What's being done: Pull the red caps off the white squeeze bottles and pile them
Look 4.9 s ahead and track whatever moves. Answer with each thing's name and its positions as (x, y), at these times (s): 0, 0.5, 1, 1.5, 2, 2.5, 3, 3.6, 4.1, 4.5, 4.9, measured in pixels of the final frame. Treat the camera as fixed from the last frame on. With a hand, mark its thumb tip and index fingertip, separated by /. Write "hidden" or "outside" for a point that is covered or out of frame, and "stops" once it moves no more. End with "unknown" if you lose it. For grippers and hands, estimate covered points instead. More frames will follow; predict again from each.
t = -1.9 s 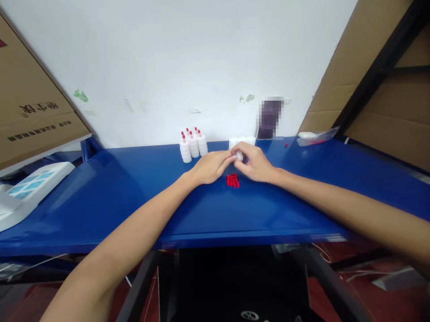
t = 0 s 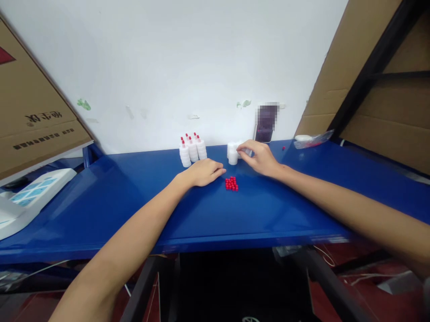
left hand: (226, 171)/(216, 177) (225, 172)/(219, 176) (223, 173)/(220, 176) (229, 173)/(222, 179) (227, 172)/(222, 178) (224, 173)/(224, 176) (229, 175)/(228, 178) (229, 174)/(229, 178) (178, 138)/(177, 135) (183, 140)/(184, 144) (185, 140)/(184, 149)
right hand: (240, 152)/(237, 153) (243, 155)/(232, 136) (242, 158)/(230, 145) (237, 170)/(235, 172) (233, 175)/(234, 179) (234, 177)/(234, 181) (235, 174)/(235, 179) (237, 179)/(237, 180) (237, 179)/(230, 180) stops

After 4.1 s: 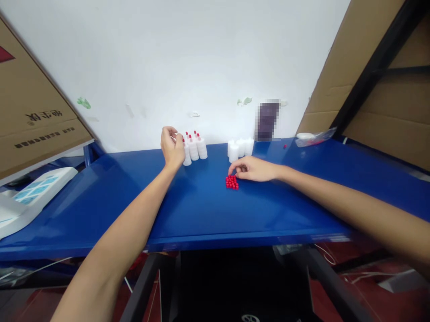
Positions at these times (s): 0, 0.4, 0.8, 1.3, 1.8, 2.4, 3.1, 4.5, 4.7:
white squeeze bottle: (186, 157) (187, 158) (188, 161) (203, 161) (208, 162) (220, 166) (219, 165) stops
small red cap: hidden hidden hidden (198, 144) (207, 145) (231, 166) hidden (228, 167) (228, 168)
left hand: (178, 136)/(177, 133) (183, 138)/(184, 143) (185, 138)/(184, 147) (207, 142)/(205, 155) (216, 146)/(213, 151) (227, 169)/(224, 164) (228, 168)/(221, 166) (221, 167)/(223, 164) (221, 167)/(223, 164)
right hand: (237, 177)/(230, 178) (236, 179)/(230, 179) (236, 178)/(228, 178) (236, 178)/(230, 180) (233, 164)/(232, 170) (230, 162)/(237, 171) (224, 168)/(229, 169) (231, 169)/(225, 170) (230, 168)/(226, 171)

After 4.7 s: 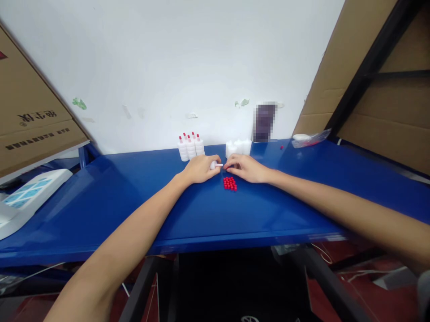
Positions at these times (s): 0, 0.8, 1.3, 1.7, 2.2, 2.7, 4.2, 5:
small red cap: (226, 169) (225, 174) (225, 175) stops
left hand: (219, 168)/(221, 165) (219, 168)/(219, 166) (220, 168)/(218, 167) (219, 168)/(218, 167) (219, 168)/(218, 166) (220, 170)/(220, 168) (223, 180)/(221, 181) (218, 163)/(219, 160)
right hand: (228, 169)/(224, 172) (231, 171)/(222, 175) (230, 172)/(222, 176) (234, 173)/(223, 175) (234, 174)/(224, 176) (234, 173)/(225, 172) (246, 153)/(250, 160) (239, 157)/(246, 164)

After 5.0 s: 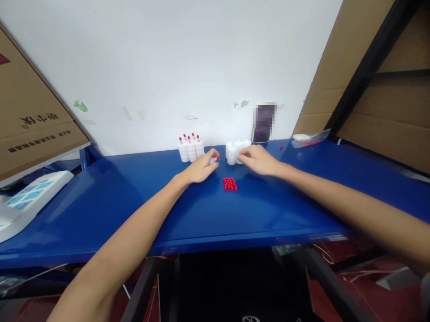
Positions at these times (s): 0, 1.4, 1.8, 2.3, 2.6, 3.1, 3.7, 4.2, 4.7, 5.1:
white squeeze bottle: (212, 161) (215, 160) (214, 161) (214, 163) (214, 163) (215, 163) (220, 165) (225, 166) (223, 166) (221, 166)
left hand: (218, 163)/(219, 161) (219, 161)/(225, 155) (222, 163)/(217, 164) (222, 165)/(215, 167) (222, 166)/(215, 168) (222, 166)/(215, 168) (228, 170)/(223, 167) (234, 174)/(232, 159) (227, 166)/(218, 173) (218, 163)/(220, 163)
right hand: (239, 157)/(247, 164) (232, 157)/(243, 166) (235, 172)/(237, 173) (237, 176)/(232, 177) (238, 176)/(230, 177) (236, 176)/(233, 179) (231, 171)/(230, 173) (230, 163)/(234, 169) (248, 147)/(253, 151) (244, 152)/(246, 155)

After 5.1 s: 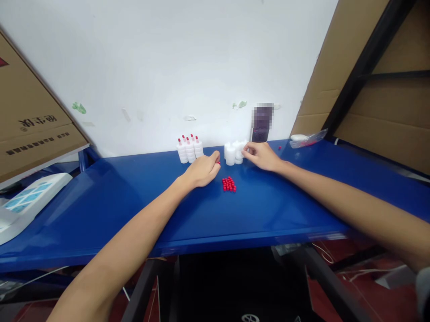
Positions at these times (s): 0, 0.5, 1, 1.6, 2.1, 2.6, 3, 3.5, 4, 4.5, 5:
left hand: (217, 164)/(219, 164) (223, 166)/(224, 166) (221, 167)/(221, 166) (228, 170)/(227, 166) (227, 170)/(227, 169) (224, 168)/(224, 164) (221, 167)/(221, 163) stops
right hand: (242, 152)/(245, 156) (241, 153)/(243, 155) (240, 154)/(241, 155) (230, 168)/(228, 167) (229, 165)/(235, 171) (230, 170)/(232, 170) (228, 166)/(234, 172) (231, 173)/(227, 176) (232, 171)/(228, 172) (230, 172)/(230, 175) (235, 173)/(227, 178)

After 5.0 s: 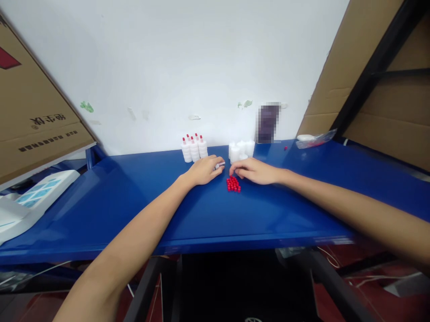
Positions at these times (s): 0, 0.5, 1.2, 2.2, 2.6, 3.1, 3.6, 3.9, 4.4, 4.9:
white squeeze bottle: (218, 165) (217, 165) (217, 165) (218, 165) (228, 164) hidden hidden hidden hidden hidden
left hand: (224, 168)/(224, 165) (223, 167)/(224, 165) (223, 167)/(224, 165) (226, 167)/(225, 166) (237, 169)/(235, 159) (229, 157)/(230, 160) (224, 161)/(222, 167) (225, 162)/(225, 167) (225, 161)/(225, 164) (226, 160)/(227, 162)
right hand: (239, 173)/(231, 178) (239, 173)/(232, 178) (240, 179)/(232, 177) (236, 176)/(236, 174) (235, 156)/(239, 163) (259, 131)/(262, 141) (247, 145)/(249, 149) (244, 146)/(246, 150) (246, 146)/(247, 150) (250, 153)/(243, 150)

